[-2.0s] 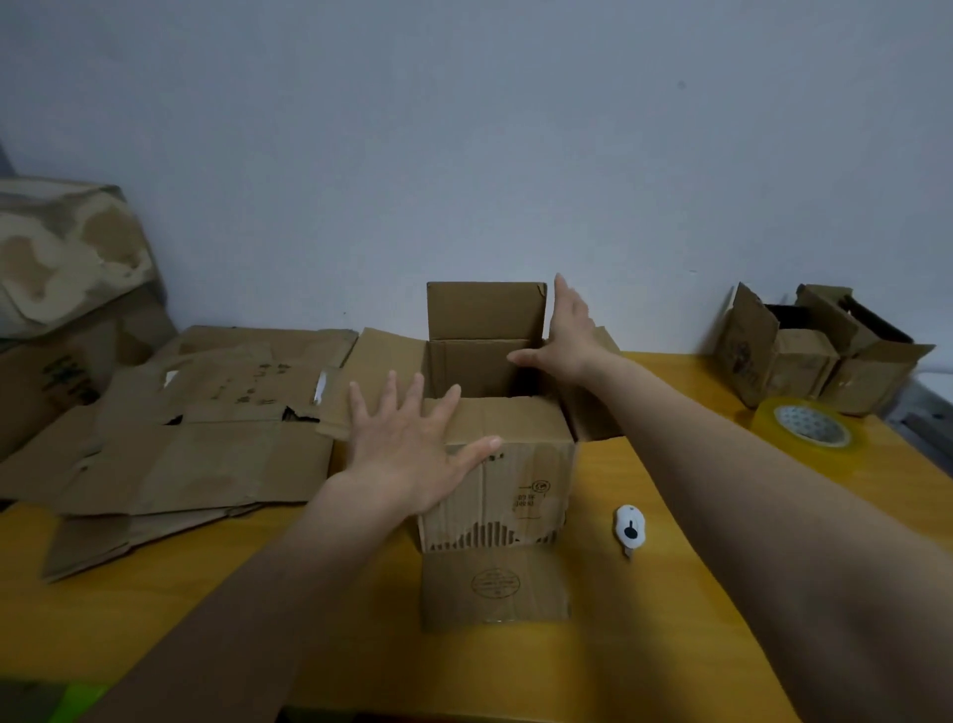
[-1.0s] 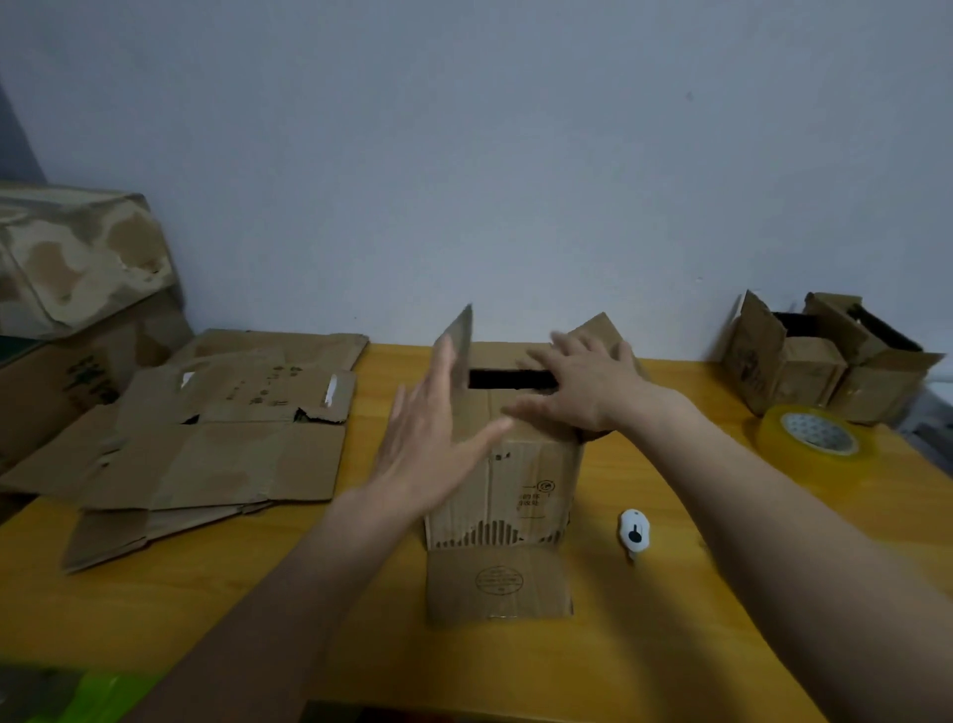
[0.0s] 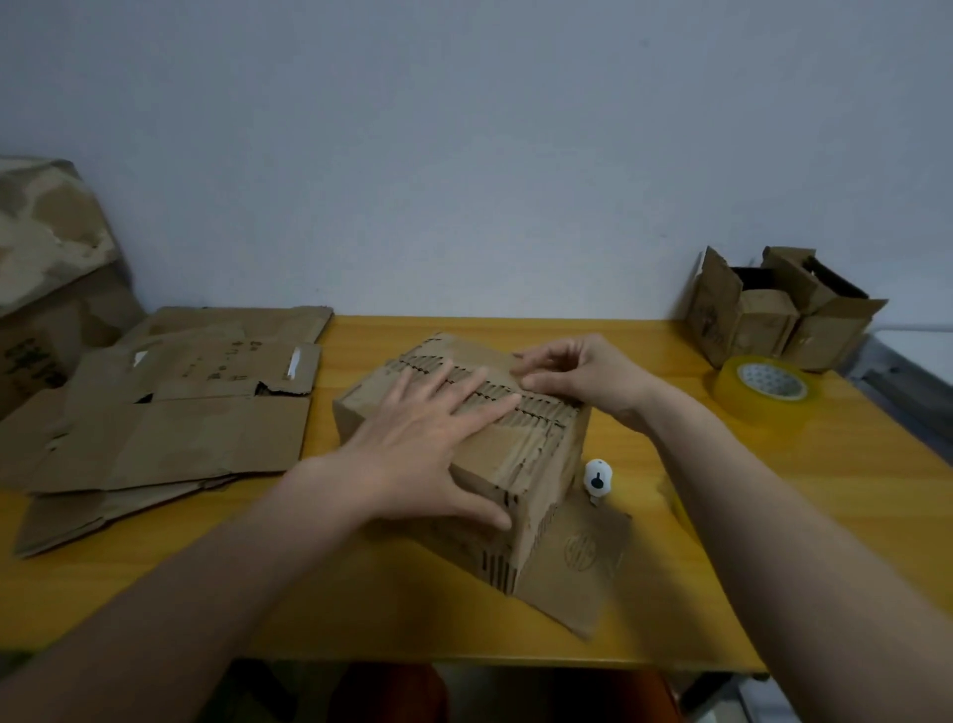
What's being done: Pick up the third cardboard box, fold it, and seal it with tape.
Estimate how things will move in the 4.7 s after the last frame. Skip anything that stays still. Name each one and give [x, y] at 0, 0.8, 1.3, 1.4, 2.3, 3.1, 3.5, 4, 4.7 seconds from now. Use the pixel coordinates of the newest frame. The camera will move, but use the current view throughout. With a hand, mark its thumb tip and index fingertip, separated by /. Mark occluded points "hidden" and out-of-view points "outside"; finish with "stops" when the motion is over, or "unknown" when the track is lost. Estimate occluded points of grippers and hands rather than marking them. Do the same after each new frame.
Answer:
brown cardboard box with red print: [469, 455] [502, 436] [503, 439] [502, 439] [514, 439] stops
yellow tape roll with green-printed core: [681, 504] [681, 504] [758, 522] [761, 524] [609, 336] [523, 292] [488, 309] [454, 320] [480, 317]
left hand: [517, 521]/[522, 385] [587, 435]/[541, 355] [596, 398]/[565, 356] [584, 394]/[565, 357] [525, 329]/[525, 335] [435, 327]/[448, 332] [383, 365]/[395, 370] [411, 410]/[429, 418] [510, 434]/[433, 340]
right hand: [520, 388]/[512, 374] [580, 349]/[561, 336] [733, 515]/[724, 506] [723, 538]/[721, 509] [597, 328]/[582, 318] [565, 314]/[584, 271] [536, 307]/[567, 270] [516, 305]/[539, 264] [548, 301]/[558, 264]

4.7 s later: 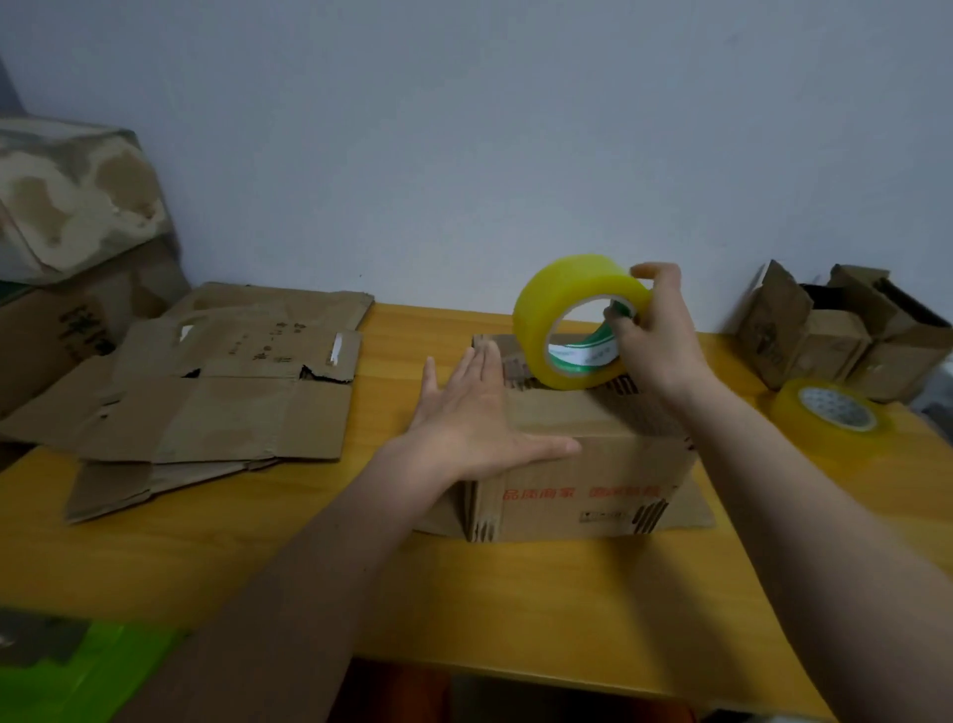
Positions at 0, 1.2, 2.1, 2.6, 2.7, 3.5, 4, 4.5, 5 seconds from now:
brown cardboard box with red print: [573, 444] [584, 434] [535, 422] [571, 388] [575, 389] [587, 387] [586, 386] [579, 381] [579, 381]
yellow tape roll with green-printed core: [581, 322] [745, 340] [728, 419] [626, 434] [628, 443] [615, 469] [612, 463] [597, 467] [584, 475]
small white box cutter: [647, 417] [647, 417] [647, 417] [647, 417] [647, 417] [636, 415] [694, 416] [599, 369] [595, 373]
left hand: [577, 445]/[495, 339] [611, 453]/[527, 337] [644, 461]/[611, 357] [495, 389]/[572, 345] [493, 391]/[571, 346] [594, 416]/[571, 337] [593, 415]/[574, 337] [591, 413]/[524, 408] [590, 428]/[568, 416]
right hand: [623, 308]/[635, 269] [773, 323]/[772, 284] [699, 414]/[719, 393] [599, 425]/[586, 439] [593, 426]/[589, 450] [648, 423]/[643, 395] [694, 416]/[698, 407] [592, 377]/[596, 371] [592, 381]/[595, 372]

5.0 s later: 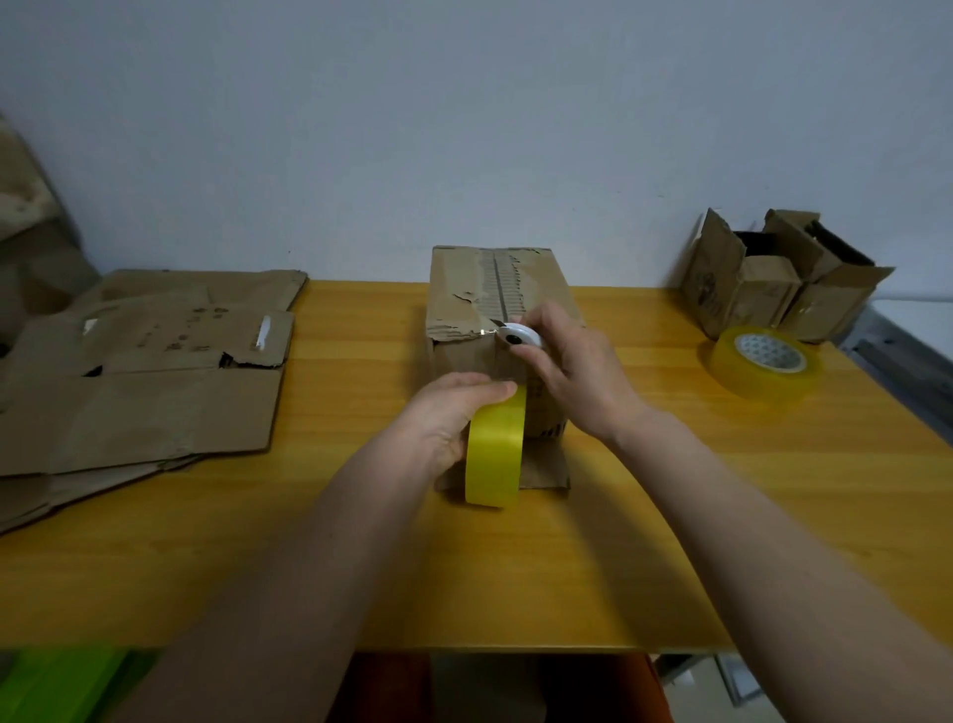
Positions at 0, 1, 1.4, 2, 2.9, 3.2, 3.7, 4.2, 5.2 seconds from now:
yellow tape roll with green-printed core: [496, 444] [493, 444] [495, 443] [488, 443] [480, 473] [480, 471] [488, 475] [485, 472] [707, 445]
small white box cutter: [520, 335] [509, 370] [627, 441] [627, 457] stops
left hand: [519, 393]/[500, 382] [492, 379]/[490, 375] [494, 374]/[491, 376] [489, 373]/[490, 376] [481, 400]/[481, 402] [486, 418]/[476, 407] [459, 401]/[459, 389] [480, 407]/[480, 407] [579, 390]/[548, 328]
right hand: [516, 345]/[519, 335] [534, 385]/[524, 373] [625, 438]/[640, 432] [484, 344]/[483, 291] [495, 394]/[508, 410] [493, 398]/[513, 414] [491, 405]/[513, 407] [500, 394]/[492, 402] [660, 459]/[692, 418]

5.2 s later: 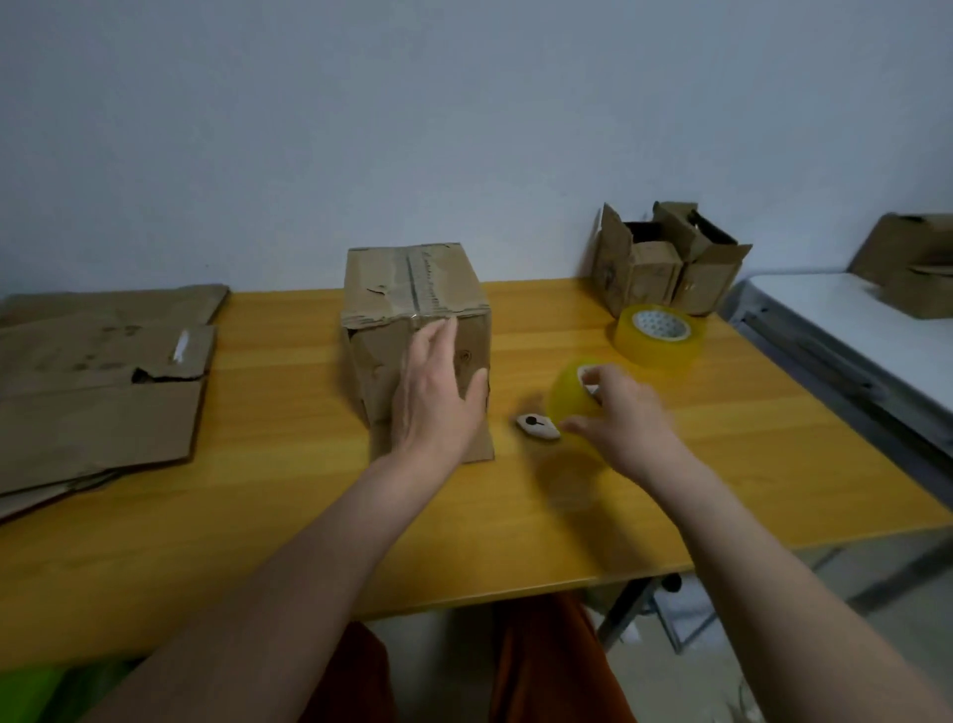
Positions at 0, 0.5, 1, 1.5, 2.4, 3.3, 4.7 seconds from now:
brown cardboard box with red print: [417, 335] [420, 337] [391, 369] [393, 367] [388, 366] [392, 364] [390, 357]
yellow tape roll with green-printed core: [587, 400] [619, 434] stops
left hand: [480, 365]/[449, 312] [364, 362]/[372, 297] [363, 396]/[348, 327] [399, 374]/[379, 332] [372, 379]/[362, 331] [382, 354]/[384, 342] [401, 359]/[390, 338]
right hand: [558, 419]/[584, 382] [491, 354]/[514, 302] [380, 366]/[436, 319] [421, 387]/[435, 335] [415, 371]/[432, 326] [375, 290]/[373, 279] [404, 253]/[410, 230]

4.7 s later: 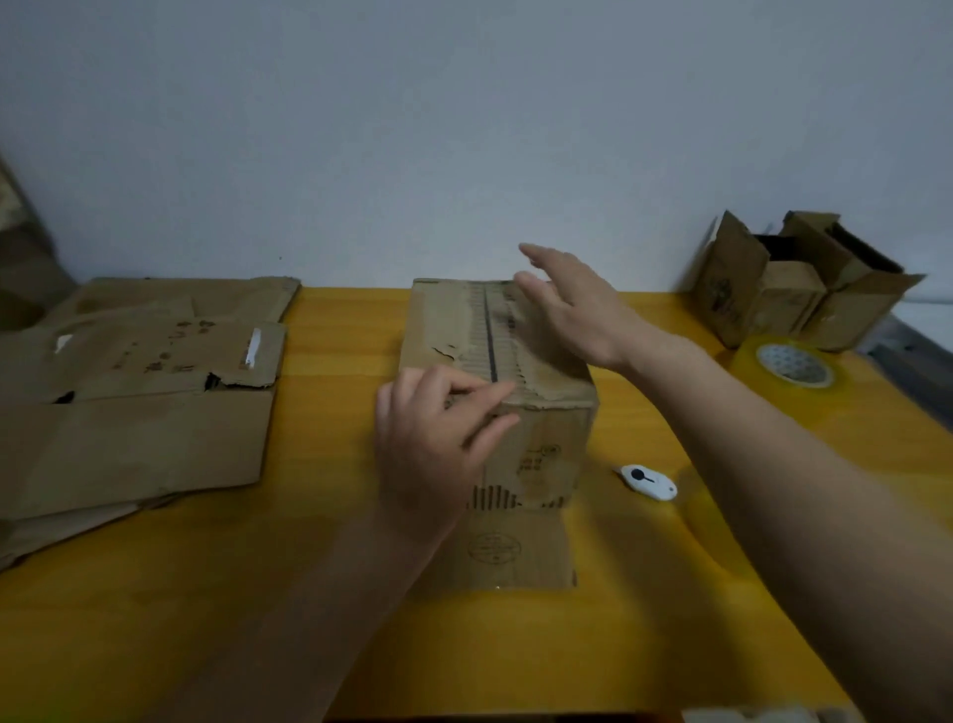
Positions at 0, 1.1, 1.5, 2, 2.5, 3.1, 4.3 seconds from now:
yellow tape roll with green-printed core: [715, 522] [756, 546] [665, 531] [709, 495] [712, 506] [732, 442] [644, 412]
left hand: [511, 408]/[497, 379] [661, 517]/[672, 492] [551, 478]/[560, 487] [456, 473]/[463, 476] [381, 447]/[391, 472] [369, 388]/[372, 407] [372, 386]/[331, 361]
right hand: [517, 274]/[521, 243] [713, 588]/[713, 515] [674, 563]/[691, 476] [688, 487]/[719, 439] [732, 495]/[732, 428] [766, 435]/[747, 349] [685, 418]/[680, 356]

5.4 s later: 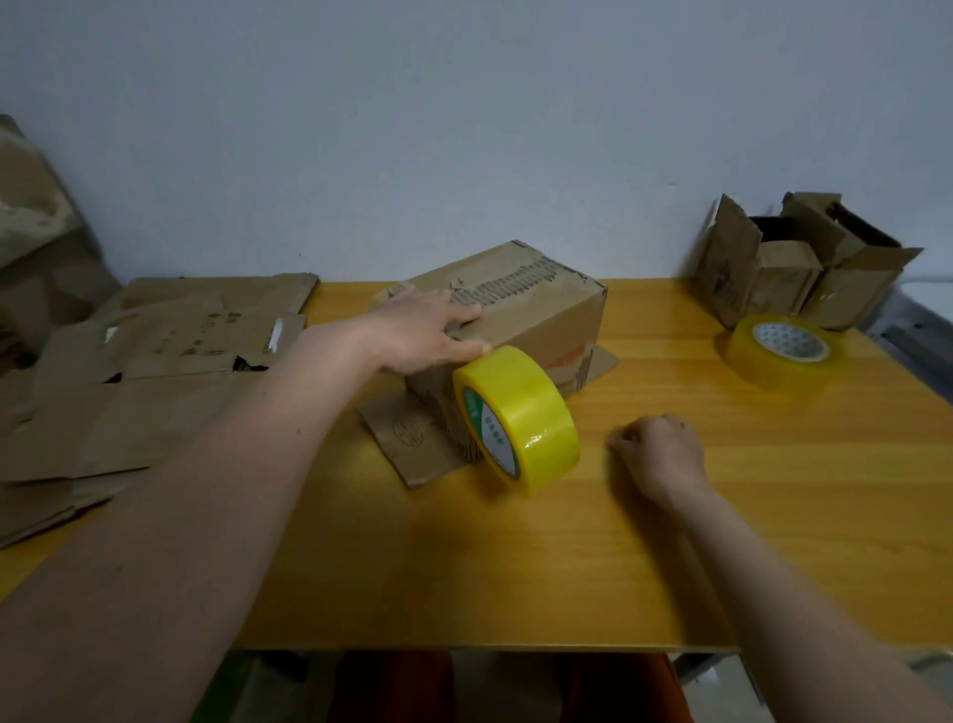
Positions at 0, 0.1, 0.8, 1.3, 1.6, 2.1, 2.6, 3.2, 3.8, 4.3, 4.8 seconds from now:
brown cardboard box with red print: [499, 335] [499, 335] [519, 334] [513, 336] stops
yellow tape roll with green-printed core: [515, 419] [511, 418] [475, 418] [475, 475] [478, 477] [476, 479] [478, 478] [476, 481] [476, 482] [477, 487] [478, 468]
small white box cutter: [628, 438] [637, 445] [500, 306] [490, 315] [490, 317] [475, 351] [472, 369] [542, 391] [570, 453] hidden hidden
left hand: [490, 345]/[483, 305] [490, 345]/[488, 303] [430, 302]/[402, 253] [517, 459]/[451, 406] [495, 401]/[457, 398] [476, 393]/[474, 397] [479, 389]/[473, 400] [483, 394]/[477, 401] [478, 392]/[475, 408] [462, 403]/[465, 409] [415, 390]/[444, 393]
right hand: [614, 432]/[633, 437] [619, 435]/[646, 438] [479, 306]/[480, 318] [462, 313]/[487, 324] [459, 316]/[490, 322] [485, 362]/[468, 336] [490, 383]/[471, 357] [539, 400]/[532, 388] [460, 337]/[448, 306] [465, 363]/[478, 366] [501, 347]/[504, 367]

